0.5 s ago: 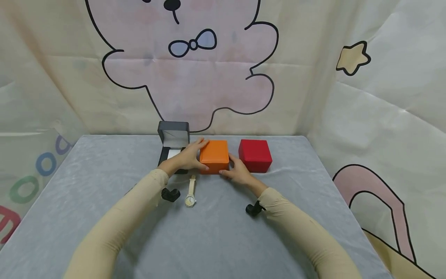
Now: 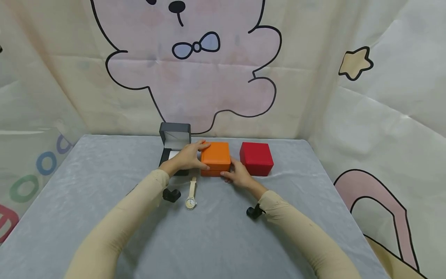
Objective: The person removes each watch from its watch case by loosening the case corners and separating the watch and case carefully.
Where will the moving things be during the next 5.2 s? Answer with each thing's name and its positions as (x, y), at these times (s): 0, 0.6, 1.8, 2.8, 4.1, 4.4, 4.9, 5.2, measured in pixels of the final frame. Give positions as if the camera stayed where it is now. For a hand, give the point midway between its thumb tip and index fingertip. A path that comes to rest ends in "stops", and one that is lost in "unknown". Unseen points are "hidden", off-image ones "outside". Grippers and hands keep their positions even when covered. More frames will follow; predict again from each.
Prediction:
left hand: (213, 155) (214, 149) (212, 134) (205, 133) (211, 152) (213, 154) (215, 157) (215, 158)

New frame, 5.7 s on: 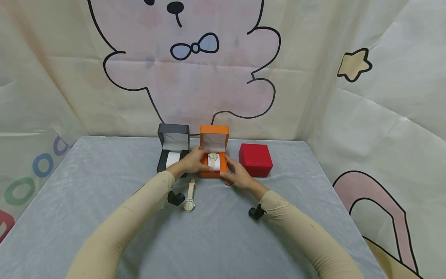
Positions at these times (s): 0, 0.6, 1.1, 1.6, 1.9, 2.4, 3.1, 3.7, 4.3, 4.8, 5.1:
cream strap wristwatch: (213, 159) (213, 159) (214, 158) (215, 156) (214, 156) (212, 154) (209, 155) (208, 159) (212, 167) (216, 170) (215, 170)
white watch cushion: (215, 162) (216, 162) (216, 161) (215, 159) (215, 160) (213, 158) (210, 159) (210, 163) (214, 172) (217, 175) (217, 175)
left hand: (215, 160) (215, 161) (216, 160) (217, 158) (216, 159) (214, 157) (212, 158) (209, 162) (213, 171) (217, 174) (216, 174)
right hand: (225, 165) (225, 165) (225, 165) (225, 165) (225, 165) (225, 165) (227, 164) (230, 163) (222, 171) (214, 175) (214, 174)

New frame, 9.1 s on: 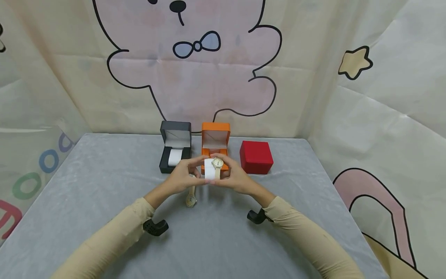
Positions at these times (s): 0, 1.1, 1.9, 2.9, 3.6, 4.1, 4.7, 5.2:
cream strap wristwatch: (217, 165) (219, 167) (219, 164) (220, 164) (220, 165) (220, 166) (223, 163) (227, 164)
left hand: (212, 168) (211, 169) (210, 167) (213, 166) (210, 165) (211, 165) (209, 160) (207, 160)
right hand: (212, 170) (214, 170) (215, 168) (215, 165) (216, 157) (218, 159) (224, 155) (229, 155)

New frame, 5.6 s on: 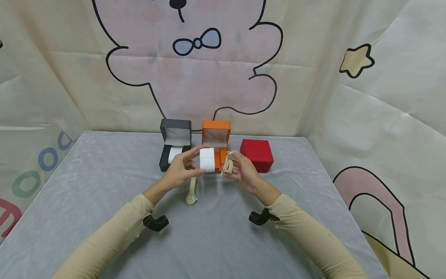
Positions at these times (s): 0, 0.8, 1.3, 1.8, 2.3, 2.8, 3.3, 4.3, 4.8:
cream strap wristwatch: (229, 163) (231, 164) (233, 165) (234, 169) (237, 170) (233, 159) (231, 160) (234, 164) (238, 174)
white watch cushion: (207, 160) (206, 158) (206, 156) (209, 154) (212, 153) (210, 152) (208, 152) (212, 153) (215, 153)
left hand: (207, 158) (207, 156) (207, 155) (209, 152) (210, 151) (209, 151) (208, 151) (212, 151) (215, 152)
right hand: (232, 153) (234, 155) (235, 156) (233, 159) (235, 158) (235, 157) (232, 164) (237, 169) (240, 179)

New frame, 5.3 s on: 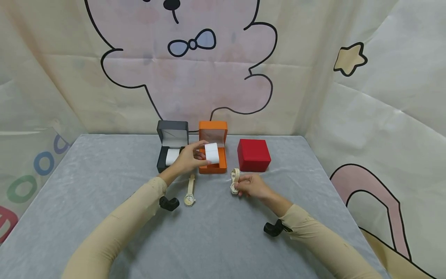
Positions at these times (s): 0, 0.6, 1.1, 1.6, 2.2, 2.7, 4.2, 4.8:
right hand: (237, 187) (237, 193) (239, 193) (239, 192) (242, 191) (244, 189) (246, 186) (255, 183)

